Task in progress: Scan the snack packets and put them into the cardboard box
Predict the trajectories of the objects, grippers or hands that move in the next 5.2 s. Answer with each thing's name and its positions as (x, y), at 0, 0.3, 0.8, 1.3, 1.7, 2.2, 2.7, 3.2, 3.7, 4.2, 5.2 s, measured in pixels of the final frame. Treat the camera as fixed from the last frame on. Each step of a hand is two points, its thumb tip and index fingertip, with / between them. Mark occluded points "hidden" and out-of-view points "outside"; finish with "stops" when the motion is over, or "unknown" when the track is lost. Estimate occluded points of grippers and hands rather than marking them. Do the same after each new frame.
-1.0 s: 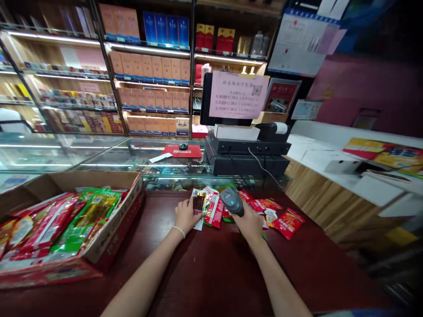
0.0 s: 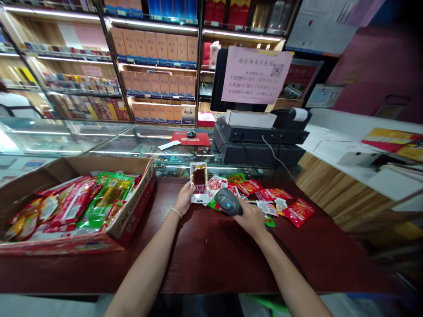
gray handheld barcode scanner: (228, 202) (228, 202) (233, 199) (220, 189) (190, 189) (216, 186) (254, 189) (251, 194) (239, 199) (239, 200) (169, 184)
white packet of dark snack: (199, 182) (202, 184) (209, 190) (190, 182) (79, 199) (73, 202) stops
red snack packet: (224, 203) (224, 203) (224, 203) (224, 203) (224, 203) (224, 203) (224, 203) (228, 199) (216, 188) (216, 189) (89, 199)
left hand: (198, 187)/(199, 182) (201, 189)/(202, 183) (204, 192)/(206, 187) (177, 185)/(185, 177) (67, 196)/(71, 182) (142, 184)/(150, 176) (227, 197)/(224, 185) (223, 200)/(221, 198) (212, 191)/(212, 190) (212, 191)/(211, 190) (73, 195)/(79, 181)
right hand: (234, 210)/(234, 200) (234, 209)/(234, 199) (237, 207)/(238, 196) (224, 197)/(226, 186) (191, 197)/(196, 185) (219, 195)/(223, 185) (256, 198)/(260, 190) (253, 201)/(256, 194) (242, 206)/(245, 195) (244, 207)/(244, 196) (171, 192)/(177, 179)

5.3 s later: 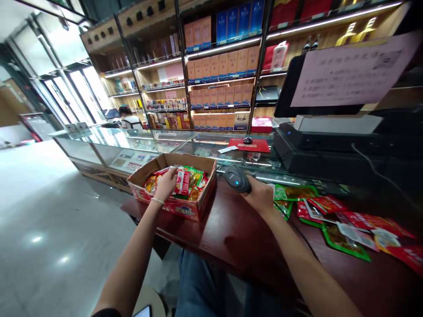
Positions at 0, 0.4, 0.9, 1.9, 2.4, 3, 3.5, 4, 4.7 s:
gray handheld barcode scanner: (237, 180) (258, 182) (299, 195) (300, 198) (289, 200) (292, 196) (270, 179) (268, 183) (363, 201)
red snack packet: (182, 181) (188, 189) stops
white packet with red lettering: (268, 193) (268, 193) (266, 197) (248, 184) (248, 186) (252, 185) (194, 156) (190, 176) (190, 176)
left hand: (176, 175)/(180, 168) (213, 177)/(216, 173) (265, 196)/(265, 193) (240, 185)/(240, 184) (241, 186)/(241, 184) (247, 184)/(247, 186) (190, 159)/(190, 157) (200, 167)/(201, 165) (307, 199)/(309, 194)
right hand: (239, 187)/(243, 177) (262, 189)/(266, 182) (304, 203)/(307, 196) (302, 205)/(310, 198) (293, 208)/(298, 199) (296, 204)/(302, 198) (268, 187)/(276, 179) (268, 189)/(275, 184) (361, 212)/(373, 210)

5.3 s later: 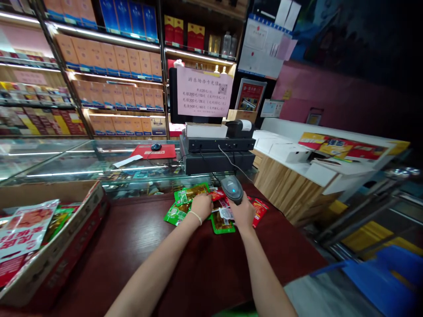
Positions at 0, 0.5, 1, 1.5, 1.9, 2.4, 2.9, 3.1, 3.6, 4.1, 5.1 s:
gray handheld barcode scanner: (232, 188) (199, 186) (163, 223) (164, 222) (164, 209) (139, 213) (171, 208) (195, 201) (217, 196) (217, 197) (164, 219)
red snack packet: (217, 195) (160, 194) (133, 199) (136, 199) (129, 182) outside outside stops
green snack packet: (193, 192) (193, 192) (193, 192) (193, 192) (193, 192) (193, 192) (193, 192) (193, 192) (195, 193) (178, 185) (138, 210)
left hand: (212, 203)/(211, 201) (146, 203)/(147, 202) (125, 212)/(125, 210) (126, 212)/(124, 211) (100, 204)/(102, 198) outside (73, 219)/(88, 207) (137, 207)/(144, 200) (188, 204)/(190, 190) (174, 196)/(174, 192) (136, 215)/(138, 211)
right hand: (230, 197)/(236, 195) (198, 195)/(206, 187) (168, 229)/(169, 213) (169, 229)/(169, 213) (167, 218)/(171, 205) (142, 222)/(147, 210) (175, 216)/(178, 205) (197, 210)/(202, 201) (218, 204)/(223, 198) (218, 205)/(222, 200) (169, 226)/(171, 213)

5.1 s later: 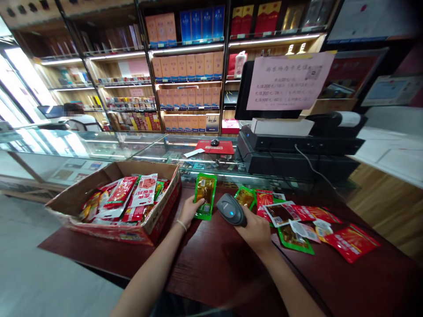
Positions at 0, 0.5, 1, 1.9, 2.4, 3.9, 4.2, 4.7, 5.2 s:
gray handheld barcode scanner: (231, 210) (233, 208) (225, 197) (252, 196) (276, 200) (235, 205) (234, 207) (241, 204) (205, 191)
green snack packet: (205, 195) (204, 195) (150, 163) (95, 199) stops
green snack packet: (245, 197) (245, 197) (245, 197) (245, 197) (246, 201) (196, 192) (200, 194) (203, 189) (125, 180)
left hand: (206, 199)/(205, 196) (205, 199)/(205, 198) (135, 181)/(137, 175) (215, 195)/(216, 187) (250, 215)/(240, 195) (202, 203)/(205, 199) (205, 205)/(209, 204) (206, 202)/(210, 200) (109, 182)/(109, 179)
right hand: (236, 218)/(237, 206) (238, 216)/(240, 203) (228, 205)/(232, 194) (258, 205)/(261, 195) (277, 208)/(284, 203) (238, 212)/(240, 203) (237, 214)/(241, 199) (242, 211)/(245, 199) (206, 200)/(210, 189)

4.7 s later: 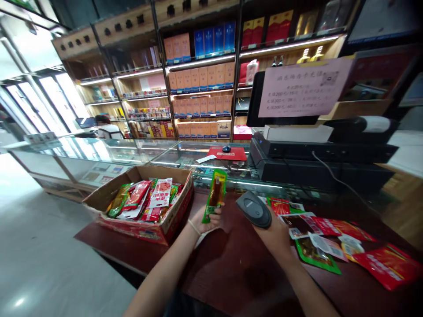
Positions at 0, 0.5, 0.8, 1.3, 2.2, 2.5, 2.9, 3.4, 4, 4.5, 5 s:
gray handheld barcode scanner: (254, 210) (218, 196) (197, 195) (242, 201) (314, 209) (299, 209) (256, 203) (238, 222) (239, 221) (243, 207) (201, 199)
green snack packet: (215, 194) (142, 183) (148, 202) stops
white packet of dark snack: (301, 225) (301, 225) (301, 225) (301, 225) (292, 225) (255, 218) (222, 203) (217, 191) (218, 193) (210, 174) (144, 196)
left hand: (218, 207)/(222, 205) (133, 183)/(133, 181) (132, 192)/(135, 188) (198, 190)/(203, 185) (281, 222)/(277, 221) (238, 207)/(235, 206) (213, 205)/(209, 199) (208, 198)/(205, 195) (208, 198)/(205, 196) (191, 181)/(188, 178) (128, 193)/(122, 182)
right hand: (254, 218)/(258, 206) (218, 204)/(222, 194) (201, 203)/(203, 196) (247, 210)/(250, 201) (313, 219)/(323, 216) (299, 217)/(307, 213) (257, 211)/(263, 206) (244, 229)/(244, 214) (245, 230)/(245, 220) (247, 217)/(245, 205) (205, 209)/(204, 199)

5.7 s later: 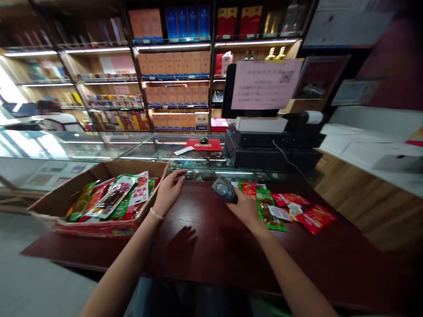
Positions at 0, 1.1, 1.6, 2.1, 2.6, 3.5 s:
gray handheld barcode scanner: (224, 190) (268, 189) (222, 198) (224, 199) (224, 192) (196, 187)
red snack packet: (249, 189) (235, 186) (198, 184) (199, 184) (191, 174) (109, 195)
left hand: (184, 177)/(187, 172) (230, 189)/(229, 185) (192, 189)/(191, 186) (192, 189)/(191, 186) (184, 181)/(187, 176) (145, 188)/(149, 181)
right hand: (227, 199)/(229, 191) (268, 198)/(274, 193) (226, 205)/(229, 192) (227, 207)/(229, 200) (228, 200)/(229, 192) (201, 196)/(201, 189)

